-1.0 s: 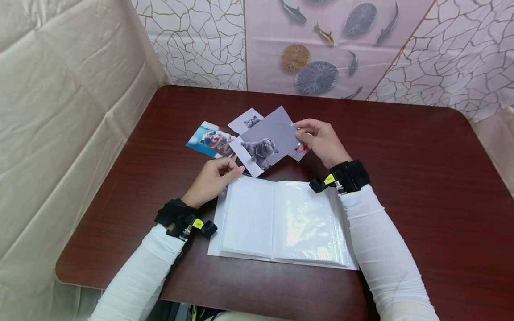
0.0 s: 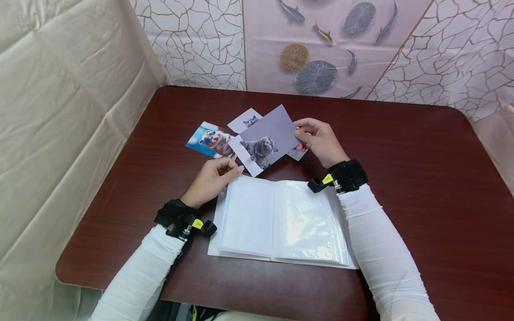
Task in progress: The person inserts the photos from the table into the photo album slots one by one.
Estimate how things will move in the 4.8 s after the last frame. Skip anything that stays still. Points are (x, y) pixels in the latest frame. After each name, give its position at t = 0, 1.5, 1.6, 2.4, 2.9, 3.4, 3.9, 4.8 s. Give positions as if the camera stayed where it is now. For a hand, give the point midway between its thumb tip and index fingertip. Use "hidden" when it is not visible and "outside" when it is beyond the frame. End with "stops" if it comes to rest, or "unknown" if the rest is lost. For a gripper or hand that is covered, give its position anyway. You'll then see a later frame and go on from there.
gray cat photo with gray background: (264, 141) (265, 153) (267, 151) (266, 155) stops
left hand: (247, 171) (243, 168) (244, 168) (241, 167) (239, 167) (244, 167) (244, 160) (245, 160)
right hand: (298, 129) (294, 137) (295, 136) (294, 138) stops

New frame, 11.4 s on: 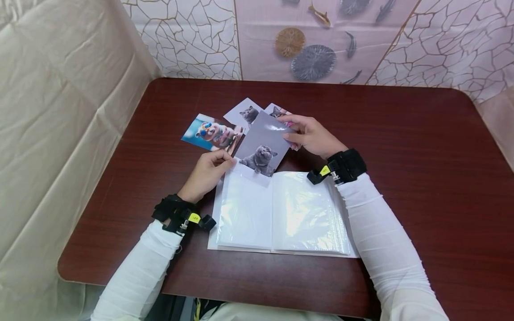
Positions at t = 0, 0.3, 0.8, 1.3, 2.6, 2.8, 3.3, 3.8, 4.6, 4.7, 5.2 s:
gray cat photo with gray background: (262, 149) (263, 147) (263, 145) (259, 152) (255, 171) (253, 177) (251, 187) (251, 195) (249, 207) stops
right hand: (284, 129) (283, 125) (284, 124) (278, 129) (269, 147) (266, 151) (263, 160) (263, 165) (266, 170) (268, 170) (304, 176)

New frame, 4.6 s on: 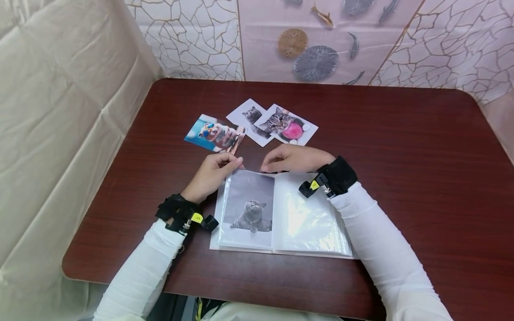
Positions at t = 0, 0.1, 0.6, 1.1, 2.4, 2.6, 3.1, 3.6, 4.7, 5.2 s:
photo of hamster wearing sunglasses: (215, 134) (215, 134) (215, 134) (218, 137) (219, 124) (226, 120) (260, 116) (277, 126) (280, 138) (281, 142)
left hand: (247, 163) (248, 162) (243, 156) (208, 138) (209, 123) (214, 120) (247, 118) (263, 128) (268, 134) (268, 133)
right hand: (268, 170) (270, 170) (306, 177) (317, 178) (315, 178) (315, 180) (316, 179) (314, 177) (318, 169) (319, 165)

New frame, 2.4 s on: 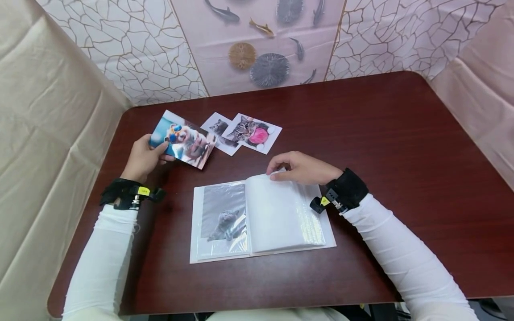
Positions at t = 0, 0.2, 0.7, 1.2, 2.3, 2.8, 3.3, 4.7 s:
photo of hamster wearing sunglasses: (183, 140) (188, 136) (216, 127) (235, 134) (241, 144) (242, 148) (241, 147) (248, 152)
left hand: (173, 141) (177, 138) (204, 131) (222, 137) (229, 143) (229, 141) (229, 138) (237, 135)
right hand: (275, 177) (276, 179) (276, 178) (274, 176) (276, 168) (276, 164) (274, 163) (270, 162)

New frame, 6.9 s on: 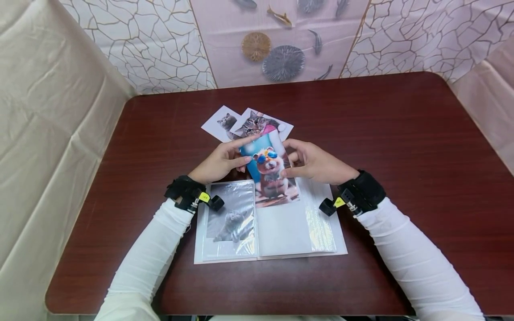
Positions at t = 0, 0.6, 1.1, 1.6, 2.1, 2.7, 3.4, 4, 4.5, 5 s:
photo of hamster wearing sunglasses: (269, 170) (270, 174) (273, 182) (274, 186) (277, 196) (279, 206) (280, 217) stops
left hand: (260, 147) (262, 149) (264, 154) (266, 159) (268, 165) (270, 171) (272, 180) stops
right hand: (282, 163) (281, 163) (283, 163) (283, 162) (282, 167) stops

